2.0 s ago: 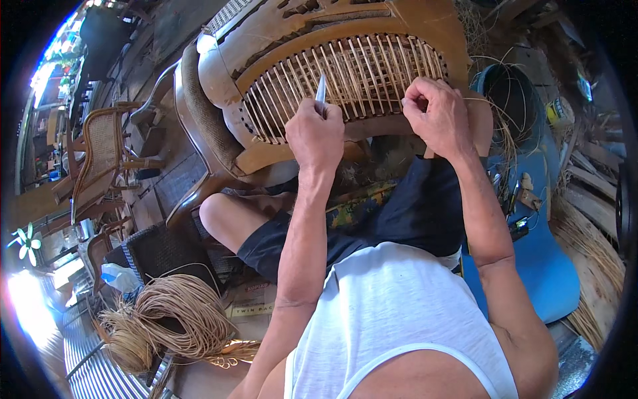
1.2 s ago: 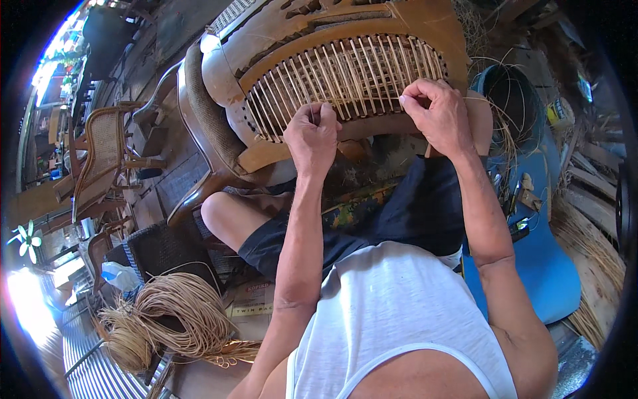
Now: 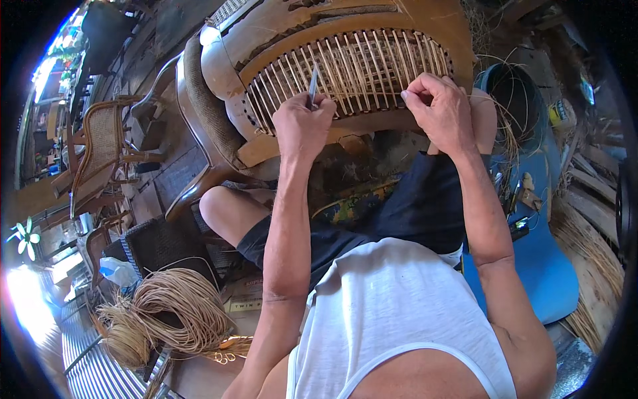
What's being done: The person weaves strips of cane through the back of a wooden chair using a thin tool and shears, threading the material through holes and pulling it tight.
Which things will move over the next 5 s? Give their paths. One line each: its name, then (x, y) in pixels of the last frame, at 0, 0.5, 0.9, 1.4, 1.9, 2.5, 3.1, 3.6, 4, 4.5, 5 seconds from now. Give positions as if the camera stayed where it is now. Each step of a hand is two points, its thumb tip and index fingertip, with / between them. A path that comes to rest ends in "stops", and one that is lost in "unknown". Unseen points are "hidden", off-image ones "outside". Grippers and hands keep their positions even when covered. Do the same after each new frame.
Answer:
thin metal blade tool: (312, 86) (305, 102) (307, 114) (322, 117) (326, 115) (326, 98) (324, 96) (320, 98) (326, 92) (288, 137) (303, 115)
left hand: (327, 102)/(324, 108) (327, 102)/(325, 105) (313, 124)/(307, 131) (317, 117)/(309, 125) (323, 115)/(312, 121) (323, 98)/(315, 103) (320, 96)/(315, 90) (324, 95)/(318, 91) (329, 92)/(321, 95) (289, 132)/(273, 144) (307, 124)/(291, 123)
right hand: (407, 92)/(415, 95) (411, 95)/(417, 98) (411, 96)/(417, 99) (412, 95)/(418, 98) (413, 95)/(419, 97) (414, 96)/(419, 97) (407, 95)/(413, 95) (409, 95)/(416, 94) (406, 102)/(414, 91) (415, 113)/(418, 107) (461, 97)/(476, 98)

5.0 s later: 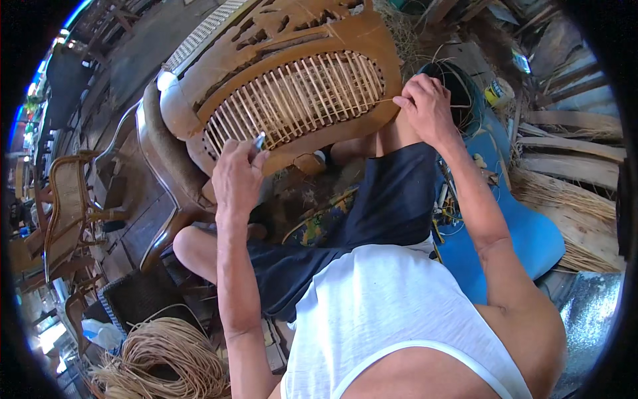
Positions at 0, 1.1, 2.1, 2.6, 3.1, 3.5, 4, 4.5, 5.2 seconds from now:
thin metal blade tool: (258, 144) (125, 237) (211, 181) (199, 185) (191, 188) (192, 185) (182, 192) (181, 189) (183, 186)
long thin cane strip: (324, 118) (267, 149) (319, 126) (295, 138) (288, 140) stops
left hand: (263, 152)/(249, 153) (135, 234)/(130, 238) (223, 181)/(213, 195) (210, 184)/(203, 199) (206, 183)/(201, 198) (205, 180)/(202, 195) (195, 187)/(191, 199) stops
right hand: (396, 99)/(410, 97) (417, 96)/(427, 97) (413, 95)/(423, 99) (399, 96)/(410, 101) (400, 93)/(411, 98) (398, 93)/(409, 97) (385, 99)/(395, 103) (391, 98)/(402, 102) (387, 98)/(401, 103)

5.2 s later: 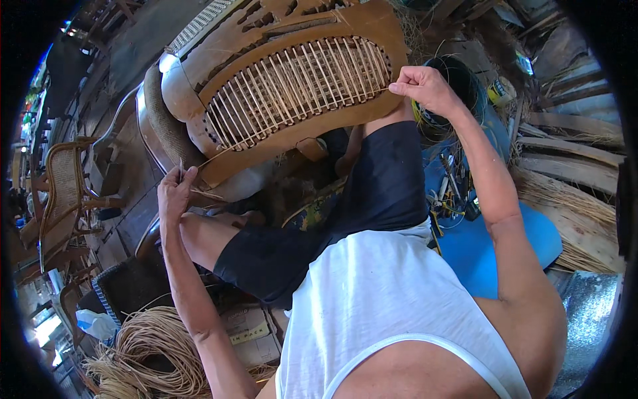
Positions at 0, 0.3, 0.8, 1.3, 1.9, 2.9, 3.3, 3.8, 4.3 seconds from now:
thin metal blade tool: (180, 171) (185, 168) (183, 169) (185, 166) (189, 163) (97, 234) (137, 225) (348, 189) (239, 154)
long thin cane strip: (291, 123) (295, 120) (288, 122) (286, 122) (288, 121) (247, 143) (253, 188) (303, 165) (345, 193)
left hand: (194, 168)/(187, 183) (198, 164)/(192, 180) (197, 165)/(191, 178) (200, 165)/(193, 177) (201, 164)/(192, 177) (122, 223)/(121, 224) (173, 217)/(169, 215) (350, 196)/(342, 193) (264, 142)/(258, 138)
right hand: (391, 87)/(405, 93) (399, 82)/(413, 87) (398, 85)/(412, 91) (400, 83)/(412, 89) (402, 82)/(415, 88) (409, 23)/(401, 11) (319, 172)/(318, 174) (363, 203)/(352, 186) (381, 133)/(380, 130)

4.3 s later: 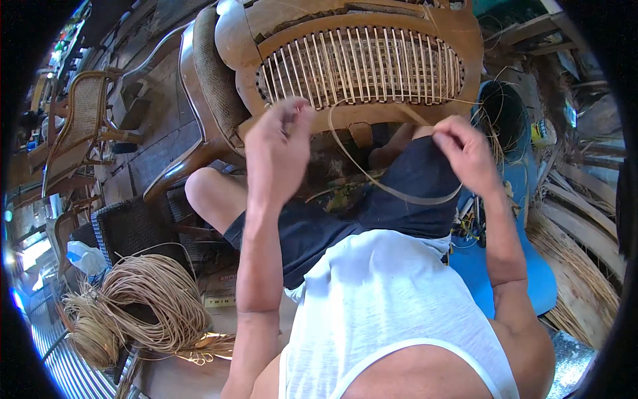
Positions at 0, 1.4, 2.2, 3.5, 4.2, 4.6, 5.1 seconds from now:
thin metal blade tool: (289, 120) (323, 74) (284, 114) (306, 98) (308, 97) (293, 108) (310, 94)
long thin cane strip: (384, 189) (359, 184) (345, 183) (358, 190) (358, 185) (337, 193) (344, 195)
left hand: (319, 115)/(313, 108) (330, 77)/(320, 80) (302, 98)/(297, 101) (325, 90)/(320, 96) (325, 90)/(319, 96) (313, 95)/(307, 99) (319, 93)/(314, 98)
right hand: (435, 141)/(434, 138) (371, 86)/(378, 86) (370, 89)/(378, 90) (372, 90)/(378, 91) (369, 93)/(376, 94) stops

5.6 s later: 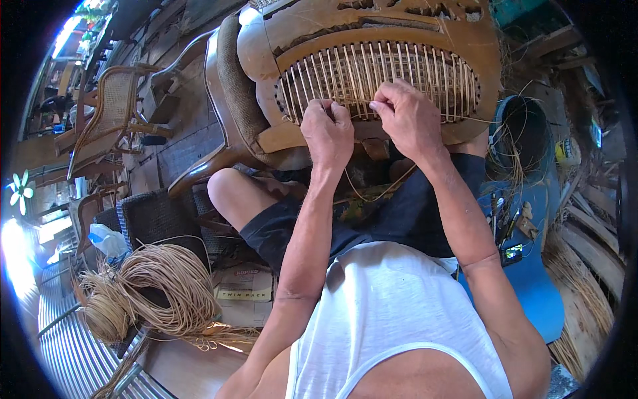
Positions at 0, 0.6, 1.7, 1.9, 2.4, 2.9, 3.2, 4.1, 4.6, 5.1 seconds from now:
thin metal blade tool: (327, 110) (301, 128) (319, 117) (319, 118) (315, 121) (308, 125) (312, 120) (318, 116) (311, 119) (300, 128)
long thin cane strip: (369, 199) (349, 201) (372, 202) (372, 202) (365, 202) (362, 200) (362, 197) (374, 199) (360, 199) (351, 194)
left hand: (334, 104)/(330, 108) (313, 113)/(311, 114) (330, 109)/(326, 112) (331, 108)/(325, 111) (322, 111)/(319, 112) (324, 113)/(321, 116) (328, 108)/(322, 109) (326, 108)/(321, 113) (324, 109)/(322, 113) (314, 116)/(312, 119)

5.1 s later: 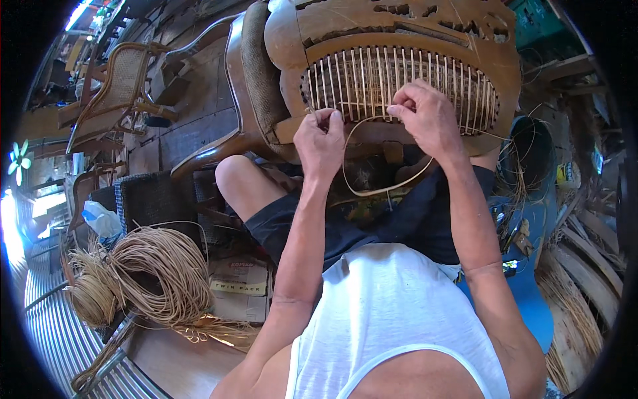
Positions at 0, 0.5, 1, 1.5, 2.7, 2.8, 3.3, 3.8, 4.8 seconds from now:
thin metal blade tool: (319, 122) (330, 116) (333, 112) (336, 112) (327, 118) (329, 115) (326, 113) (324, 114) (327, 108)
long thin cane strip: (365, 194) (372, 198) (379, 201) (385, 203) (369, 194) (369, 190) (366, 191) stops

